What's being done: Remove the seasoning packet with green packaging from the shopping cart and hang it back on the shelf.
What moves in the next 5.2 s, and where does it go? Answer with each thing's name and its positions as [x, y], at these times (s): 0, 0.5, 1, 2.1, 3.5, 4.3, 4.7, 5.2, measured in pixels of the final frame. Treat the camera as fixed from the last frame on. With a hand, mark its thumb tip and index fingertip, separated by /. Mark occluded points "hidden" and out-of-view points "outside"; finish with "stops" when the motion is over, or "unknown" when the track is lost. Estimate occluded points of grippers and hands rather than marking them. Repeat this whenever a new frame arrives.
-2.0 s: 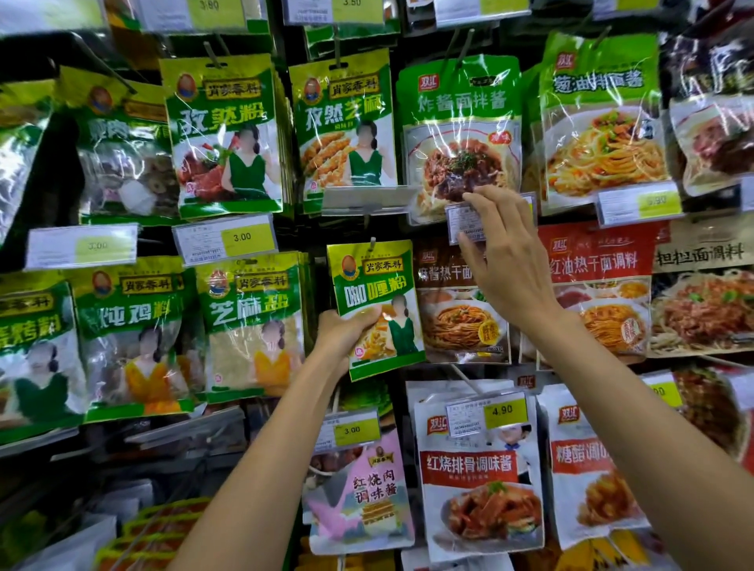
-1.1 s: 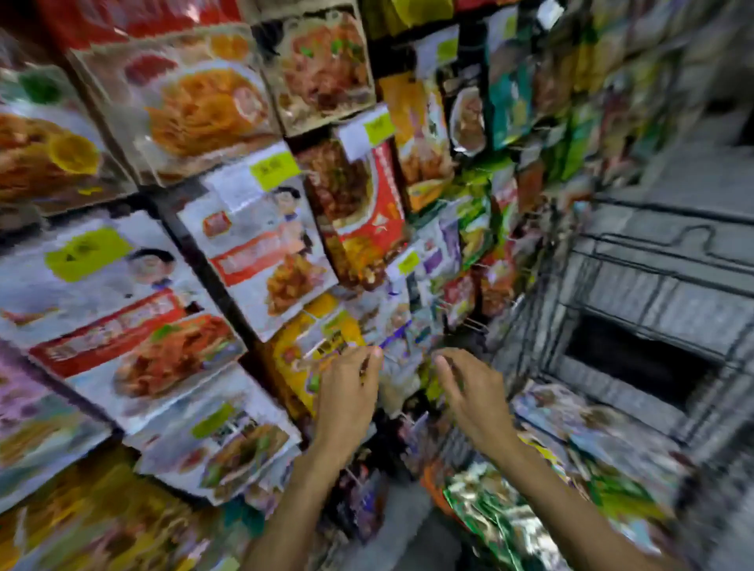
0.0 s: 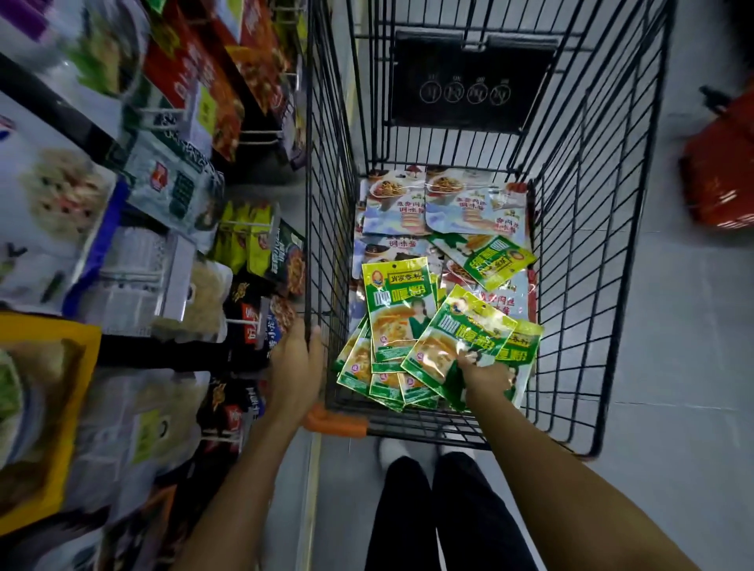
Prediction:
green curry powder packet: [457, 344] [419, 296] [288, 295] [150, 339] hidden hidden hidden hidden
green curry powder packet: [399, 312] [400, 312] [401, 311] [440, 263] hidden hidden hidden hidden
left hand: [314, 323]/[314, 329] [353, 284]/[328, 266] [298, 293]/[288, 281] [163, 325]/[125, 310] unknown
right hand: [455, 355]/[483, 373] [437, 310]/[437, 307] [415, 305]/[435, 310] [450, 285]/[454, 285] unknown

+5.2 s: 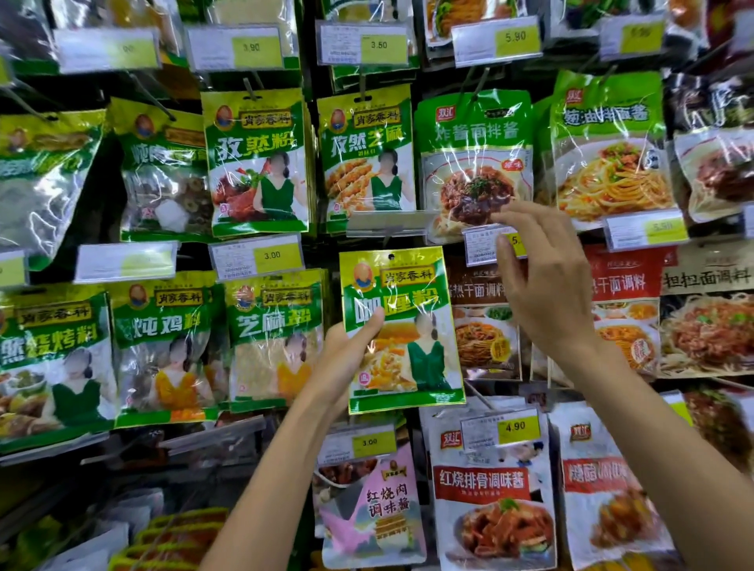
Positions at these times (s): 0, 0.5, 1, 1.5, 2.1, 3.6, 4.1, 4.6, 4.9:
left hand: [390, 303]/[365, 319] [391, 308]/[378, 322] [382, 307]/[358, 326] [396, 355]/[364, 341] outside outside outside outside outside
right hand: [503, 235]/[501, 217] [481, 248]/[486, 220] [478, 247]/[493, 220] [551, 347]/[552, 319] outside outside unknown

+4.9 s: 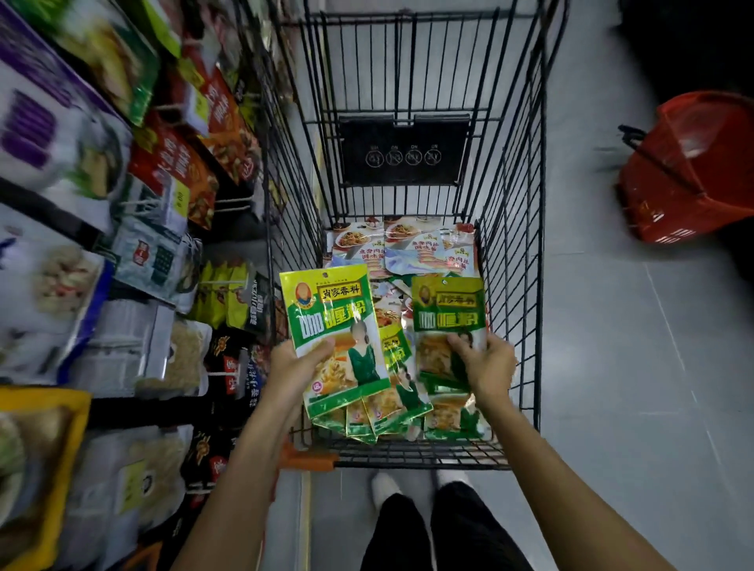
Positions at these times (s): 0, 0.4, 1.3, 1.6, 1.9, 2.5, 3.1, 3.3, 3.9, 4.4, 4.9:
green curry powder packet: [336, 338] [113, 263] hidden hidden hidden hidden hidden hidden hidden hidden hidden
green curry powder packet: [449, 330] [386, 178] hidden hidden hidden hidden hidden hidden hidden hidden hidden
left hand: [334, 337]/[327, 334] [81, 261]/[70, 244] unknown
right hand: [449, 335]/[456, 341] [383, 181]/[399, 203] unknown

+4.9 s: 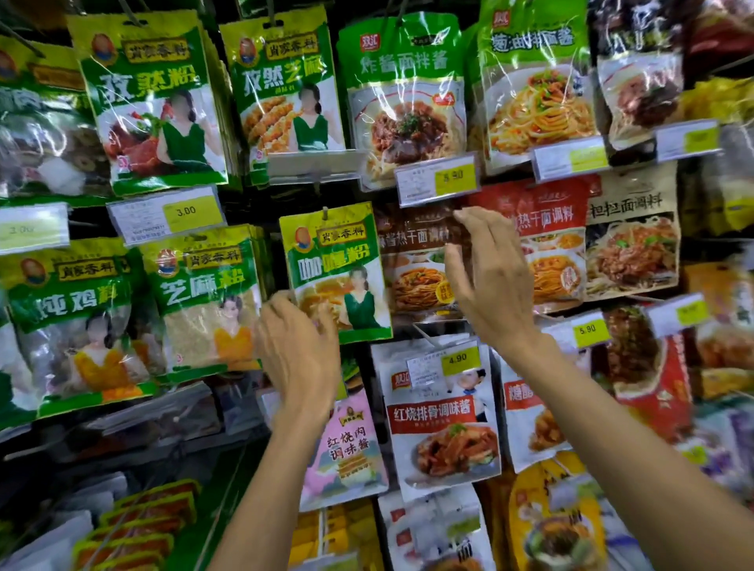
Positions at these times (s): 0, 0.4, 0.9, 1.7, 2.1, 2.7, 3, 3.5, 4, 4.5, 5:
green curry powder packet: hidden hidden outside outside outside outside outside outside outside [660, 486] [380, 345]
green curry powder packet: hidden hidden hidden outside outside outside outside outside outside outside [564, 355]
left hand: [319, 302]/[290, 301] [604, 472]/[605, 486] outside outside outside outside outside outside outside [664, 495]/[657, 476] [383, 350]/[374, 337]
right hand: [453, 243]/[460, 216] [692, 540]/[678, 532] outside outside outside outside outside outside outside outside [557, 350]/[556, 366]

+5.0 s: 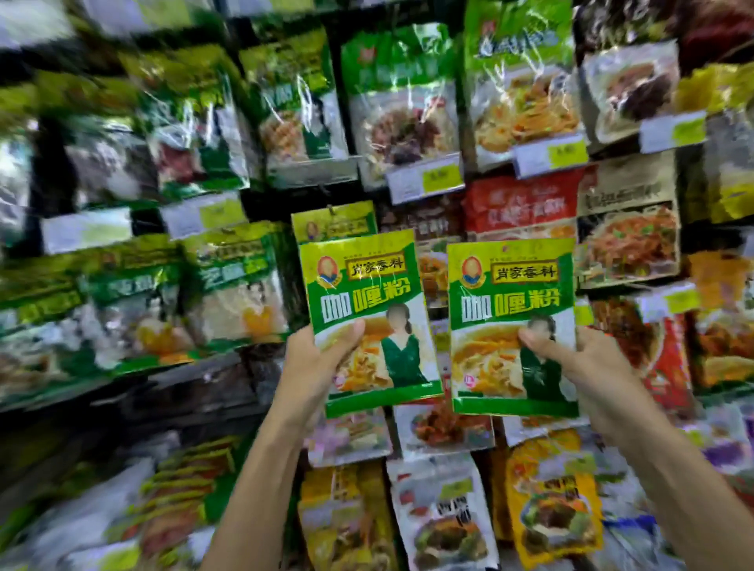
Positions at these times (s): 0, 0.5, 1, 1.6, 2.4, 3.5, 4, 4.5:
green curry powder packet: [370, 320] [333, 268] [340, 266] [336, 269] hidden hidden hidden hidden
green curry powder packet: [512, 327] [437, 285] [413, 284] [402, 290] [329, 262] [333, 264] [325, 264] [325, 264]
left hand: [365, 322]/[365, 313] [325, 269]/[321, 275] [338, 266]/[335, 276] [328, 284]/[331, 301] [218, 209]/[201, 187] [233, 214]/[213, 190] [291, 258]/[284, 239] outside
right hand: [516, 325]/[526, 342] [450, 286]/[453, 290] [431, 287]/[434, 295] [418, 293]/[420, 298] [354, 259]/[350, 273] [361, 253]/[369, 271] [422, 275]/[422, 278] outside

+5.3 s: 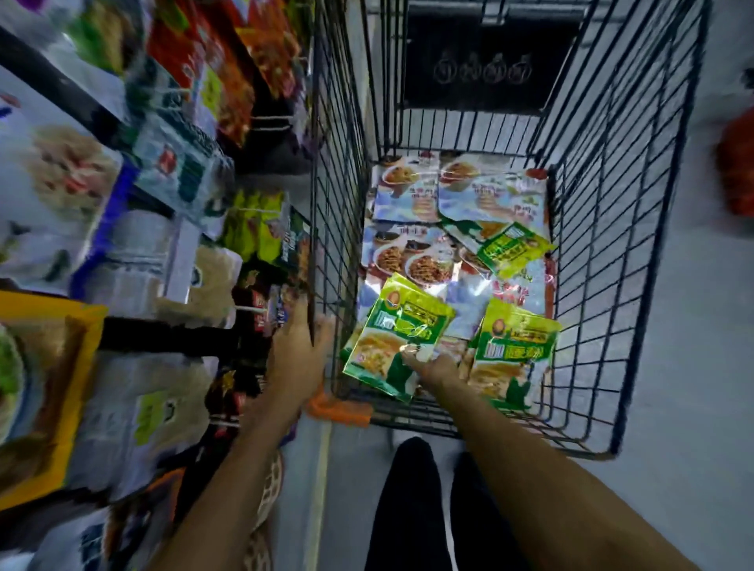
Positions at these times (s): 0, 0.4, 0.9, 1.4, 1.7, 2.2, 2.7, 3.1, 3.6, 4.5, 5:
green curry powder packet: [398, 338] [400, 329] [500, 300] [506, 302] [512, 300] [496, 192] hidden hidden hidden hidden hidden
green curry powder packet: hidden hidden [404, 332] [402, 330] [410, 325] [182, 272] hidden hidden hidden hidden hidden
left hand: [327, 313]/[302, 285] [325, 312]/[323, 314] [386, 315]/[372, 289] [387, 338]/[364, 311] [410, 328]/[389, 319] [238, 297]/[157, 279] unknown
right hand: [402, 355]/[419, 370] [414, 346]/[426, 360] [512, 318]/[507, 317] [516, 322]/[508, 321] [515, 316]/[508, 317] [518, 216]/[521, 217] unknown

